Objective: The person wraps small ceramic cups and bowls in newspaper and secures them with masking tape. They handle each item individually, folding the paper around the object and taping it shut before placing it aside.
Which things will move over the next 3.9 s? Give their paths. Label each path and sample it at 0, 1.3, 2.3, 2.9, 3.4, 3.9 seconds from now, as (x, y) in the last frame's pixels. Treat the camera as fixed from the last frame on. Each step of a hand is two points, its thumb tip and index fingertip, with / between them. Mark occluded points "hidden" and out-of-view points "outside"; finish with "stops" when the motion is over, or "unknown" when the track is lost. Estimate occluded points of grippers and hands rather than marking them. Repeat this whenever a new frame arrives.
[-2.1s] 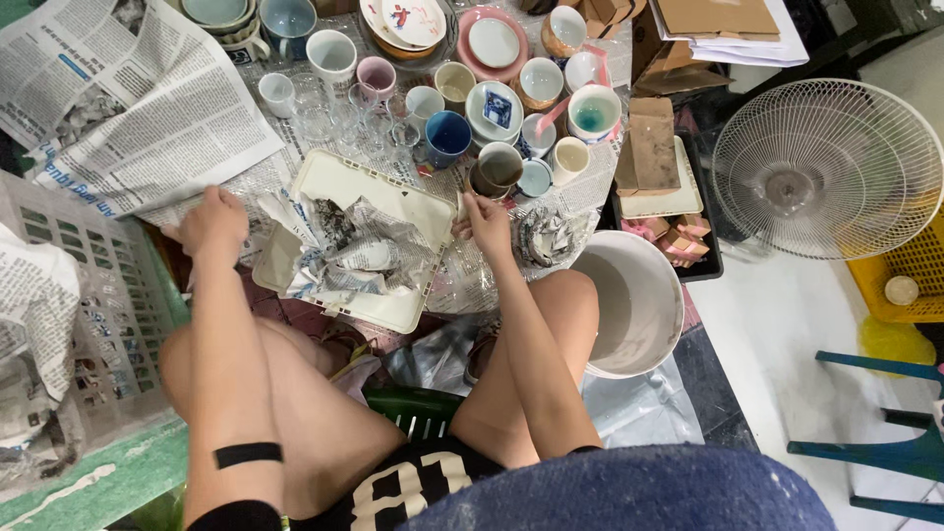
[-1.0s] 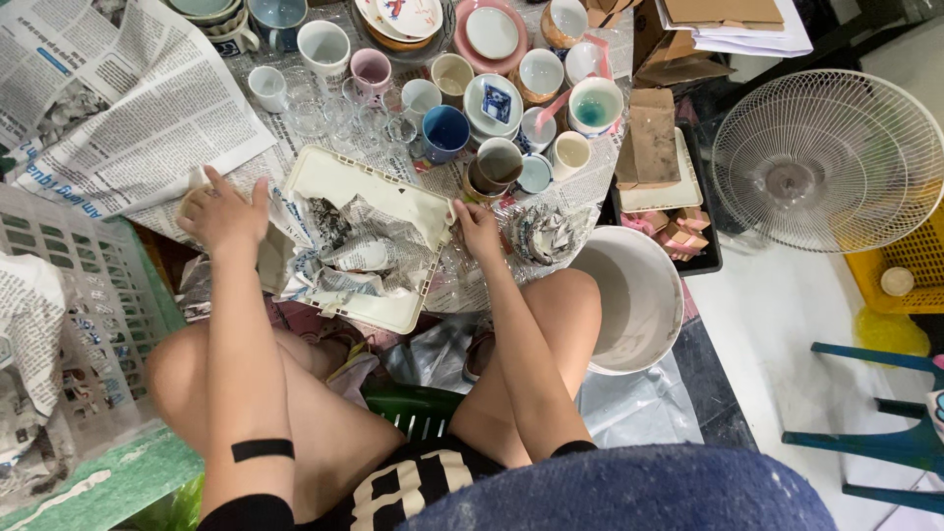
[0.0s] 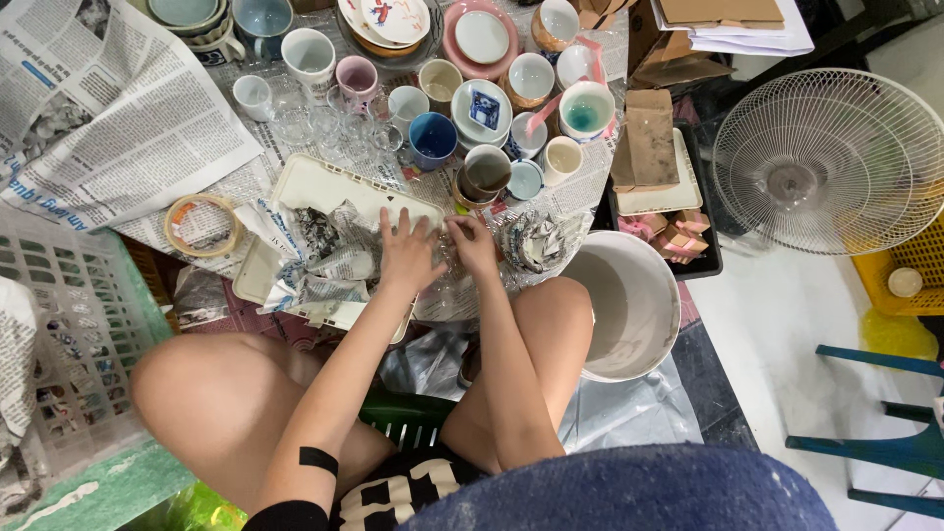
left hand: (443, 266)/(432, 230) (278, 321)/(270, 281) (331, 272)/(316, 255) (344, 297)/(350, 292) (341, 278)/(332, 266) (320, 291)/(318, 288)
right hand: (450, 224)/(447, 219) (411, 288)/(393, 256) (350, 250)/(357, 242) (358, 257)/(355, 237) (347, 288)/(347, 271) (346, 280)/(346, 272)

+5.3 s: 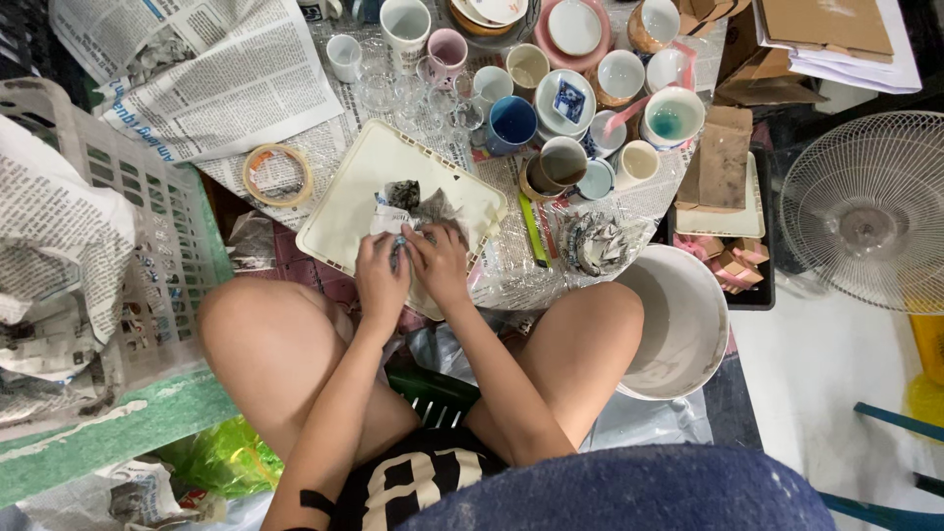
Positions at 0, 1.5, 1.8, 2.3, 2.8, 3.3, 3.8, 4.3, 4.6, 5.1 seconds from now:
masking tape strip: hidden (493, 226) (495, 228) (484, 236) (436, 257) (429, 252) (427, 257) (415, 245) (420, 244) (412, 236)
left hand: (402, 251)/(394, 236) (410, 260)/(407, 241) (412, 260)/(408, 241) (415, 259)/(408, 241) (418, 255)/(413, 245) (418, 255)/(414, 248) (412, 251)/(409, 237) (401, 245)/(400, 234) (406, 246)/(404, 232) (399, 239)/(392, 238)
right hand: (408, 245)/(403, 227) (500, 231)/(501, 227) (490, 232)/(501, 226) (488, 240)/(484, 232) (442, 265)/(440, 253) (430, 261)/(430, 251) (428, 267)/(430, 266) (440, 268)/(435, 265) (427, 259)/(430, 239) (422, 240)/(428, 234)

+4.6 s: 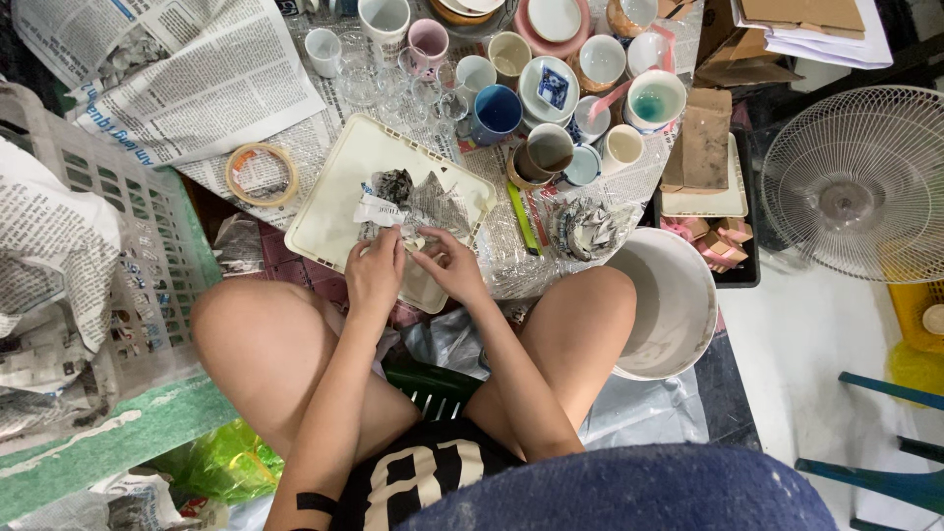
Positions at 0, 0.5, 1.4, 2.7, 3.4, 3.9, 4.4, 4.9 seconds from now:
newspaper-wrapped ceramic piece: (411, 211) (414, 206) (404, 210) (402, 214) (391, 220) (386, 220) (375, 229) (375, 220)
left hand: (399, 243)/(396, 228) (391, 236)/(384, 235) (392, 236)/(383, 235) (386, 222)/(360, 215) (402, 267)/(370, 231) (407, 273)/(397, 260) (408, 275)/(374, 240) (397, 265)/(382, 243)
right hand: (420, 255)/(423, 235) (415, 236)/(420, 231) (408, 226)/(422, 219) (446, 234)/(453, 211) (424, 267)/(432, 252) (417, 279)/(413, 252) (391, 251)/(396, 246) (383, 242)/(392, 231)

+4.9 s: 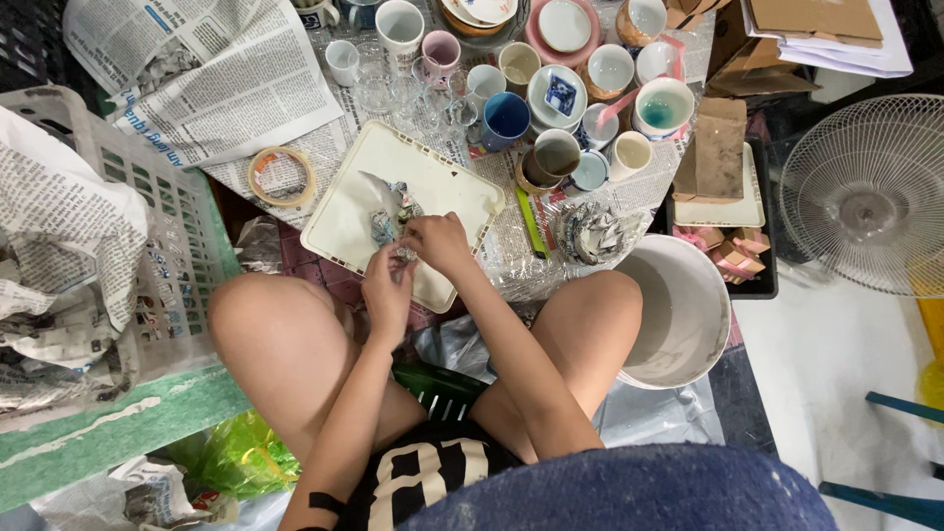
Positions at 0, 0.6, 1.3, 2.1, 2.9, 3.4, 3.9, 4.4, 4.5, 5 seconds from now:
newspaper-wrapped ceramic piece: (394, 221) (401, 222) (395, 219) (402, 223) (428, 233) (425, 245) (431, 248) (437, 248) (431, 246) (424, 248)
left hand: (414, 265)/(400, 244) (416, 277)/(413, 251) (423, 276)/(408, 244) (422, 265)/(410, 250) (414, 260)/(411, 249) (415, 263)/(414, 248) (414, 261)/(412, 250) (419, 264)/(419, 239) (418, 264)/(422, 244) (418, 263)/(412, 241)
right hand: (401, 243)/(410, 233) (433, 261)/(431, 239) (424, 247)/(418, 243) (424, 234)/(423, 216) (424, 261)/(436, 206) (412, 256)/(430, 226) (423, 267)/(451, 222) (423, 269)/(435, 228) (421, 266)/(432, 230) (434, 268)/(425, 243)

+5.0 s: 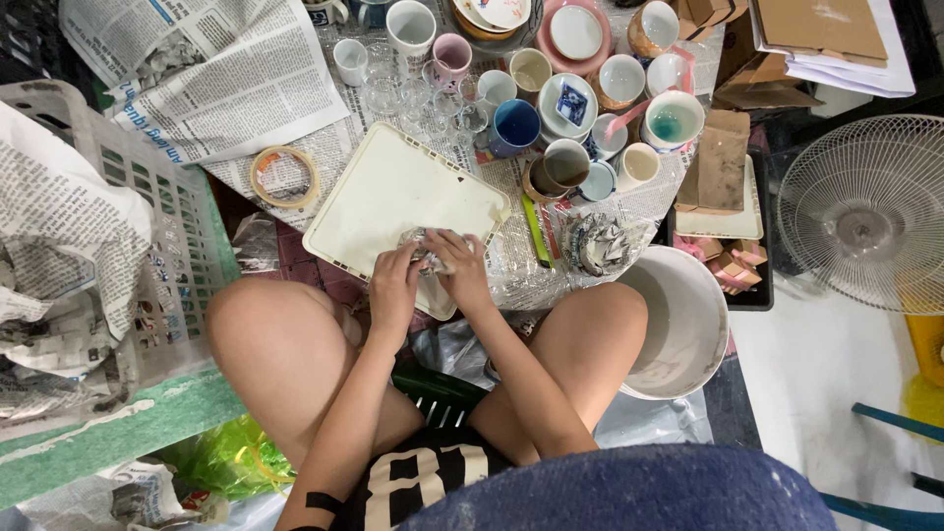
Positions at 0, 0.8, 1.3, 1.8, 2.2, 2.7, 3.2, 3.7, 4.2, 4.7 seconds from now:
newspaper-wrapped ceramic piece: (425, 249) (424, 240) (416, 248) (415, 256) (417, 245) (429, 253) (447, 255) stops
left hand: (418, 264)/(413, 243) (425, 272)/(421, 247) (419, 265)/(414, 247) (432, 270)/(399, 235) (434, 269)/(424, 253) (436, 269)/(394, 231) (430, 280)/(429, 244) (428, 273)/(426, 249) (422, 274)/(415, 245) (431, 267)/(428, 259)
right hand: (435, 270)/(426, 244) (441, 233)/(435, 217) (412, 253)/(413, 217) (401, 232)/(419, 195) (449, 204)/(453, 181) (437, 275)/(451, 230) (483, 245)/(473, 236) (436, 282)/(439, 250) (447, 269)/(443, 244) (444, 262)/(449, 235)

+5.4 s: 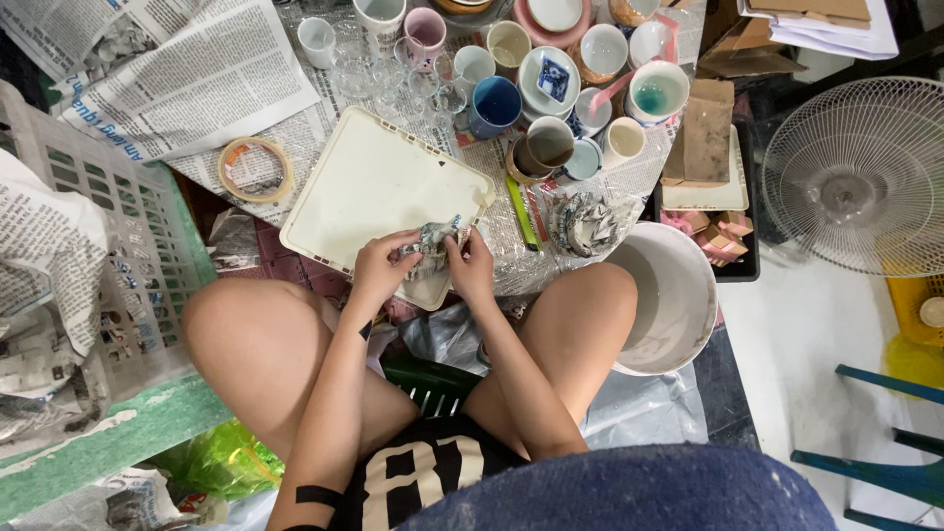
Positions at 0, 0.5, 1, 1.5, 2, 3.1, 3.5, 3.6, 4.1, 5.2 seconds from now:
newspaper-wrapped ceramic piece: (432, 245) (427, 248) (424, 242) (426, 243) (428, 240) (438, 245) (441, 246) (439, 244) (421, 254) (414, 253)
masking tape strip: (481, 195) (481, 195) (481, 195) (481, 195) (481, 195) (491, 203) (502, 203) (509, 201) (426, 232) (421, 226)
left hand: (419, 255)/(419, 232) (417, 256)/(412, 233) (413, 261)/(419, 250) (422, 259)/(419, 250) (424, 260)/(424, 236) (425, 255)/(424, 246) (427, 254)/(424, 235) stops
right hand: (446, 238)/(458, 225) (442, 249)/(437, 237) (433, 243)/(435, 234) (427, 252)/(430, 242) (428, 244)/(427, 225) (499, 201)/(499, 197) (498, 201)/(507, 196) (497, 203)/(508, 195) (429, 258)/(424, 234) (428, 231)/(415, 214)

